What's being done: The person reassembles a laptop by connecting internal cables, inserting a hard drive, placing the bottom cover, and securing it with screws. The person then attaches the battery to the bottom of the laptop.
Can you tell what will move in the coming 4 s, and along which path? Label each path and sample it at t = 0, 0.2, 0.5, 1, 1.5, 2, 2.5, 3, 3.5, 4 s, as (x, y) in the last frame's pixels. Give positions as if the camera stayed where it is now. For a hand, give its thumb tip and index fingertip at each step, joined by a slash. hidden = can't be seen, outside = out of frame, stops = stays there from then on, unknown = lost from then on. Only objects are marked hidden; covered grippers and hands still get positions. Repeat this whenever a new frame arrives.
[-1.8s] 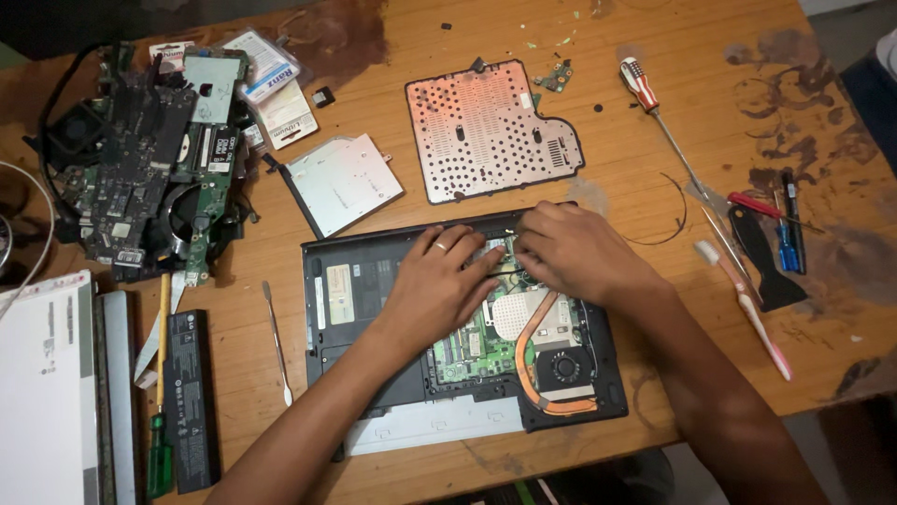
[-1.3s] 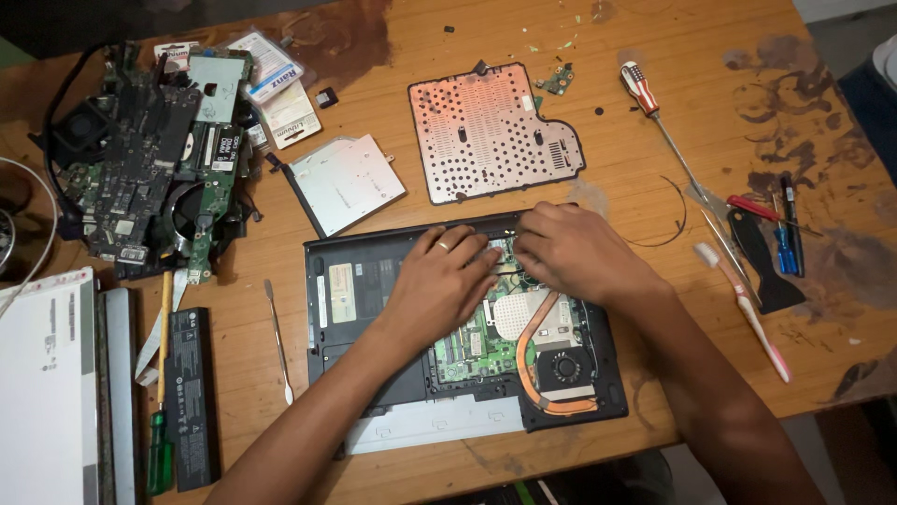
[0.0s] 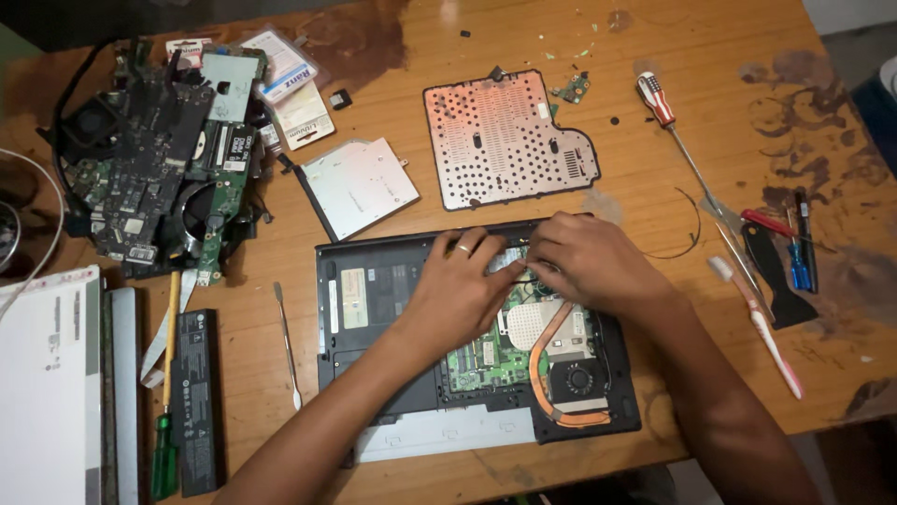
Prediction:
left hand: (512, 289)/(521, 263) (512, 294)/(517, 262) (507, 289)/(508, 266) (504, 295)/(522, 266) (493, 297)/(518, 266) (503, 291)/(512, 266) (505, 293)/(504, 267) (506, 291)/(504, 264) (504, 297)/(504, 257) (505, 295)/(504, 254)
right hand: (532, 270)/(539, 258) (537, 268)/(541, 261) (537, 271)/(542, 261) (542, 276)/(547, 265) (538, 256)/(544, 241) (541, 254)/(544, 244) (546, 251)/(547, 245) (557, 254)/(555, 253) (549, 259)/(550, 258) (545, 262)/(551, 259)

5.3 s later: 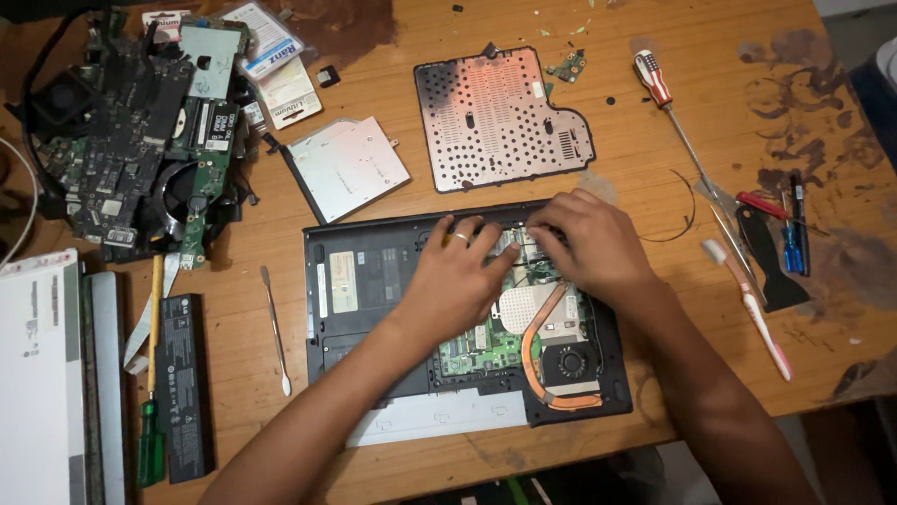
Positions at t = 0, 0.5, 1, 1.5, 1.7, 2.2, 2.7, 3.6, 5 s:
left hand: (500, 280)/(516, 247) (505, 277)/(499, 222) (504, 276)/(496, 225) (506, 276)/(495, 227) (505, 276)/(497, 225) (499, 268)/(501, 229) (500, 271)/(502, 234) (505, 270)/(514, 241) (512, 275)/(512, 240)
right hand: (533, 233)/(539, 225) (535, 236)/(540, 233) (534, 223)/(541, 216) (543, 240)/(548, 237) (544, 239)/(553, 237) (546, 246)/(547, 237) (546, 247)/(544, 234) (543, 244)/(547, 237) (555, 224)/(557, 213)

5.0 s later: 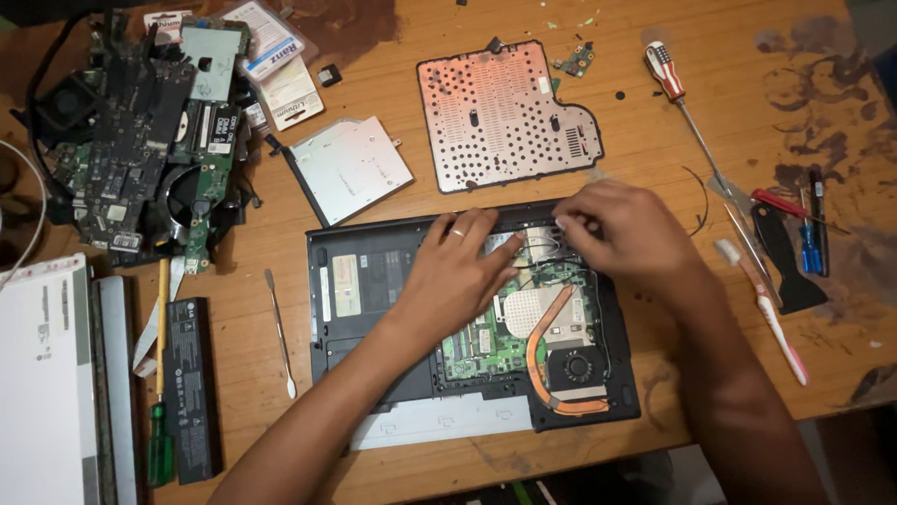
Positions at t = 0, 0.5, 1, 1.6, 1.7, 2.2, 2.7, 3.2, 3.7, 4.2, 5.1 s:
thin black internal cable: (544, 262) (562, 259) (584, 259) (588, 253) (591, 247) (563, 238) (567, 223) (569, 231) (576, 233) (581, 232) (573, 232)
left hand: (517, 275)/(517, 239) (525, 316)/(554, 271) (530, 324)/(538, 271) (540, 332)/(549, 283) (544, 338)/(558, 287) (530, 321)/(544, 268) (531, 320)/(539, 269) (532, 319)/(538, 265) (534, 313)/(535, 266) (534, 317)/(540, 268) (533, 312)/(544, 272)
right hand: (561, 223)/(563, 212) (561, 261)/(572, 233) (593, 281)/(606, 250) (587, 276)/(608, 255) (591, 274)/(608, 255) (588, 266)/(619, 250) (593, 264)/(618, 247) (577, 271)/(611, 253) (584, 270)/(615, 255) (580, 272)/(612, 253) (574, 273)/(612, 252)

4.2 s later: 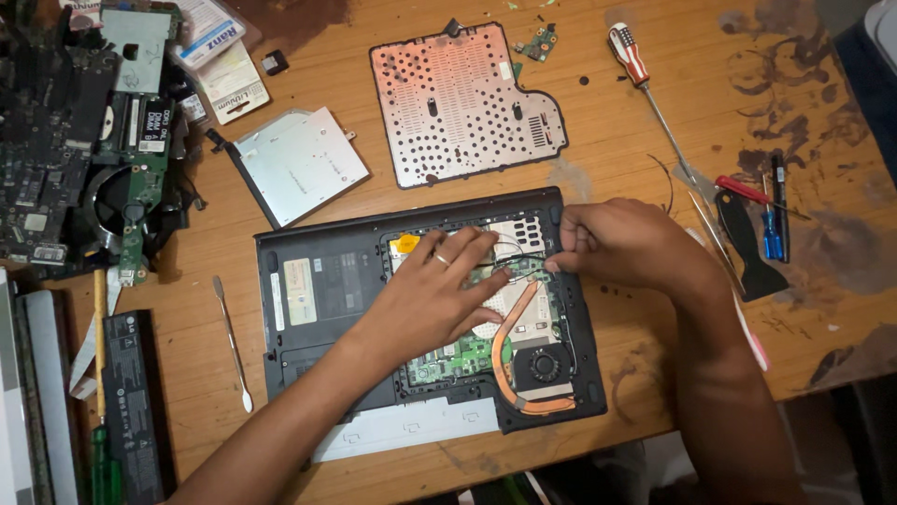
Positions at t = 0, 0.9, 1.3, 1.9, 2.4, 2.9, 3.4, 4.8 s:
black laptop with exposed motherboard: (429, 323) (429, 323) (429, 323) (429, 323) (429, 323) (429, 323) (429, 323) (475, 323)
thin black internal cable: (524, 257) (515, 258) (512, 262) (488, 277) (463, 283) (450, 299) (477, 303) (477, 303)
left hand: (500, 323)/(505, 272) (499, 318)/(509, 276) (496, 314)/(501, 275) (399, 240)/(394, 204) (65, 296)/(64, 281) (149, 297)/(137, 284) (273, 301)/(254, 336) (305, 226)/(273, 143)
right hand: (547, 274)/(579, 253) (541, 275)/(578, 252) (539, 273)/(579, 252) (533, 280)/(586, 264) (538, 285)/(587, 266) (544, 287)/(594, 264) (544, 254)/(594, 260) (567, 220)/(623, 235)

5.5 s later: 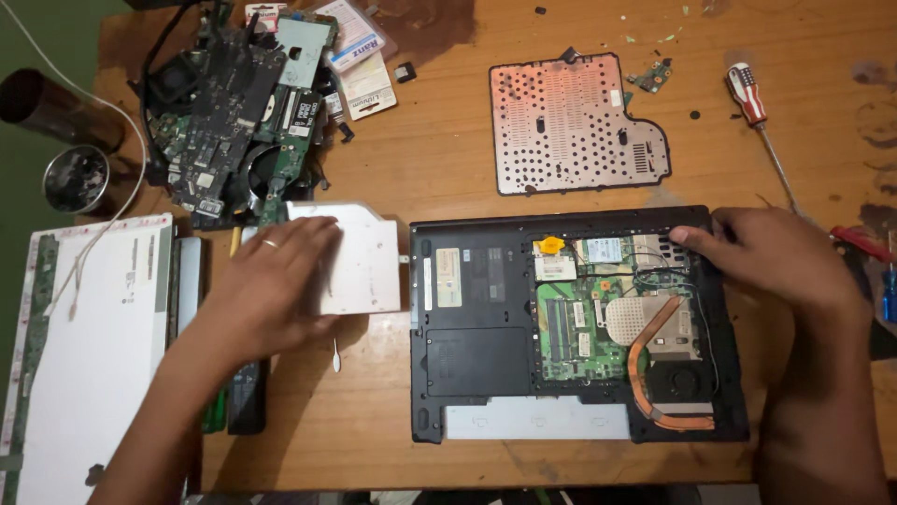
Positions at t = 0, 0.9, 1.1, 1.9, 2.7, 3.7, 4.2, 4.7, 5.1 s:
black laptop with exposed motherboard: (572, 323) (575, 322) (575, 323) (575, 324) (575, 321) (575, 327) (572, 349) stops
silver optical drive: (343, 260) (372, 273) (372, 275) (378, 276) (381, 273) (383, 291) (380, 318) (393, 322) (398, 323)
left hand: (333, 325)/(334, 219) (365, 334)/(363, 239) (368, 334)/(362, 240) (367, 336)/(367, 241) (376, 337)/(393, 267) (386, 354)/(400, 292) (382, 380)/(392, 304) (392, 346)/(342, 278) (372, 380)/(362, 293)
right hand: (679, 237)/(728, 260) (680, 235)/(732, 257) (678, 237)/(733, 258) (680, 235)/(731, 261) (675, 233)/(731, 261) (677, 236)/(737, 261) (663, 239)/(715, 261) (667, 246)/(704, 272) (665, 255)/(710, 265)

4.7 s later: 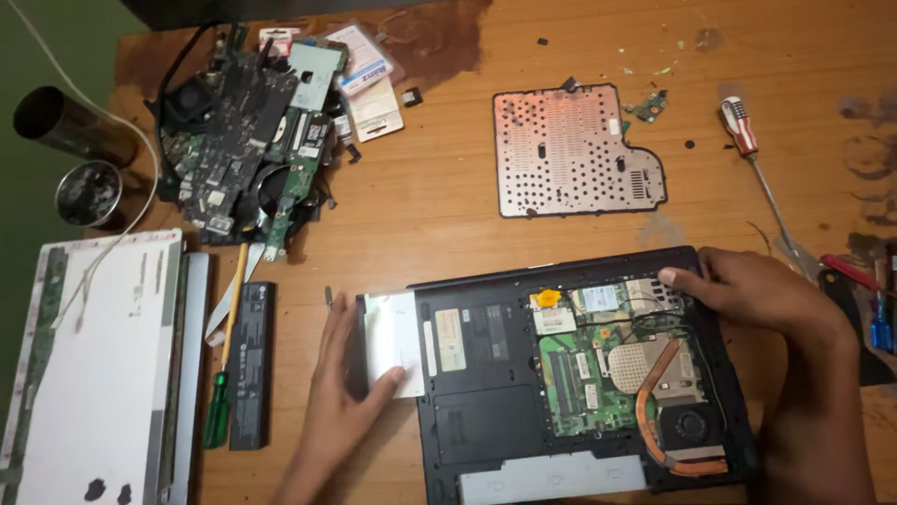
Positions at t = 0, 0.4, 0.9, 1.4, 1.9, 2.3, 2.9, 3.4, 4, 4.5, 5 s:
black laptop with exposed motherboard: (577, 376) (573, 380) (571, 376) (578, 377) (567, 366) (572, 371) (571, 369) (551, 360) stops
silver optical drive: (399, 345) (405, 347) (401, 345) (402, 338) (404, 331) (404, 339) (407, 335) (396, 296) (394, 310) (397, 307) hidden
left hand: (398, 369)/(351, 301) (381, 405)/(370, 316) (337, 316)/(353, 262) (343, 318)/(368, 255) (391, 294)/(361, 261) (405, 319)/(384, 290) (435, 336)/(389, 359) (428, 296)/(381, 316) (391, 304)/(384, 318) (452, 331)/(389, 339) (441, 327)/(386, 328)
right hand: (667, 274)/(704, 300) (666, 282)/(709, 292) (657, 273)/(671, 260) (657, 273)/(693, 275) (658, 267)/(680, 272) (658, 265)/(692, 278) (658, 269)/(693, 275) (651, 270)/(678, 273) (653, 270)/(677, 282) (648, 271)/(671, 272) (653, 270)/(684, 279)

